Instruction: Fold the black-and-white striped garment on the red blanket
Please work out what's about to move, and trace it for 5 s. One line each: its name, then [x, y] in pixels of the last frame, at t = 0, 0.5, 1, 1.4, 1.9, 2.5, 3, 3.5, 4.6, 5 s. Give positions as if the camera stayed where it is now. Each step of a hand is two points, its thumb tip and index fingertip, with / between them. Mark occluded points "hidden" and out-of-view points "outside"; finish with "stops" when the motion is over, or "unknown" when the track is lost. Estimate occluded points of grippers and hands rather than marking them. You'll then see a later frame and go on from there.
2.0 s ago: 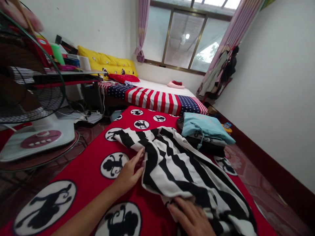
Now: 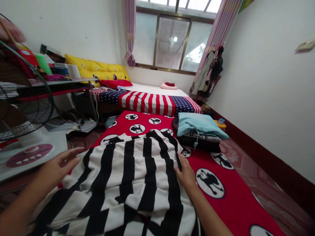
black-and-white striped garment: [130, 184] [144, 187] [143, 188] [136, 193] [137, 188] [146, 175] [147, 181] [145, 163] [144, 160] [141, 175]
left hand: [85, 158]/[88, 151] [129, 210]/[137, 207] [117, 159]/[116, 163] [112, 185]/[117, 174] unknown
right hand: [177, 166]/[177, 153] [211, 185]/[203, 180] [177, 150]/[174, 147] [152, 153]/[154, 139] [170, 135]/[170, 133] [183, 159]/[180, 156] outside [183, 154]/[181, 152] [222, 184]/[219, 183] [215, 181]/[213, 176]

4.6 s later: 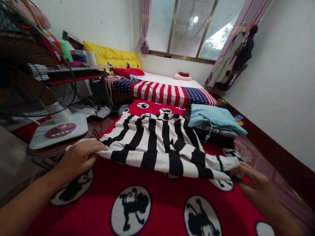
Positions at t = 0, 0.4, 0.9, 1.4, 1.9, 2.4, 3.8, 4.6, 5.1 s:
black-and-white striped garment: [155, 144] [151, 158] [152, 157] [156, 162] [157, 166] [157, 168] [156, 156] [155, 150] [152, 151]
left hand: [94, 156]/[108, 152] [110, 177]/[112, 177] [111, 177]/[115, 174] [105, 188]/[114, 177] [101, 201]/[92, 207] [145, 161]/[148, 155] [140, 118]/[140, 115] [141, 127]/[144, 125] [146, 129]/[149, 125]
right hand: [233, 177]/[230, 177] [225, 174]/[223, 169] [196, 162]/[193, 162] [256, 175]/[260, 184] [197, 192]/[205, 207] [183, 157]/[181, 146] [186, 146]/[185, 144] [170, 124]/[170, 123] [174, 120]/[174, 119]

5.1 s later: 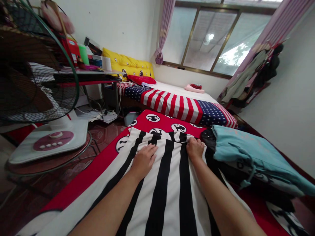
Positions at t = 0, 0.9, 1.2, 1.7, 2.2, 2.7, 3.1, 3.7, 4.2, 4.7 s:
black-and-white striped garment: [160, 187] [157, 199] [157, 202] [154, 210] [161, 220] [170, 221] [172, 226] [162, 224] [169, 222] [161, 214]
left hand: [155, 155]/[159, 148] [139, 145]/[140, 139] [132, 147]/[131, 140] [124, 148]/[124, 142] [106, 235]/[119, 201] outside outside [125, 200]/[131, 180] [176, 184]/[178, 171] [146, 174]/[143, 158]
right hand: [190, 143]/[190, 142] [167, 166]/[168, 154] [167, 166]/[167, 154] [167, 165]/[167, 154] [168, 172]/[169, 160] [254, 235]/[251, 222] outside outside/[212, 210] outside/[213, 211] outside/[233, 214]

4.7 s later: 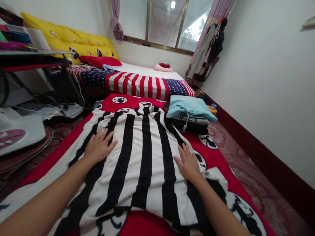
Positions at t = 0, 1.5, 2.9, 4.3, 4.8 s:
black-and-white striped garment: [133, 161] [124, 159] [125, 150] [133, 143] [131, 143]
left hand: [117, 141]/[113, 132] [110, 204]/[129, 195] [20, 201]/[37, 189] [110, 163]/[114, 156] [135, 157]/[137, 150]
right hand: [176, 156]/[179, 146] [260, 146]/[269, 146] [166, 136]/[169, 134] [188, 146]/[189, 144] [195, 174]/[194, 169]

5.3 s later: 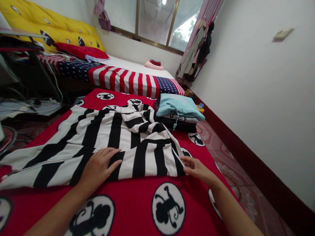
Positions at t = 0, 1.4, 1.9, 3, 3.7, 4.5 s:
left hand: [121, 159]/[121, 151] [117, 155]/[120, 154] [117, 155]/[120, 154] [111, 153]/[112, 143] [105, 174]/[109, 158] [61, 164]/[82, 151]
right hand: [183, 168]/[179, 163] [178, 144]/[180, 149] [172, 146]/[173, 143] [144, 110]/[144, 109] [167, 151]/[166, 140] [167, 139]/[164, 138]

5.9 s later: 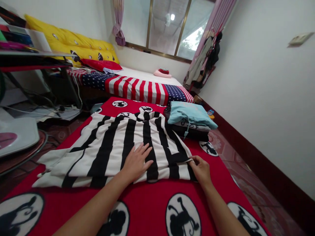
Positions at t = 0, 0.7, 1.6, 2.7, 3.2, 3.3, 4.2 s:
black-and-white striped garment: [129, 151] [126, 149] [136, 150] [123, 171] [118, 163] [114, 162] [126, 168]
left hand: [151, 160]/[153, 149] [159, 146]/[159, 145] [132, 182]/[136, 158] [139, 169]/[144, 155] [145, 163]/[148, 151] [146, 162]/[148, 150] [141, 155]/[144, 146]
right hand: [189, 159]/[188, 158] [191, 158]/[189, 156] [177, 179]/[176, 162] [171, 177]/[162, 168] [149, 113]/[146, 112] [147, 113]/[145, 109] unknown

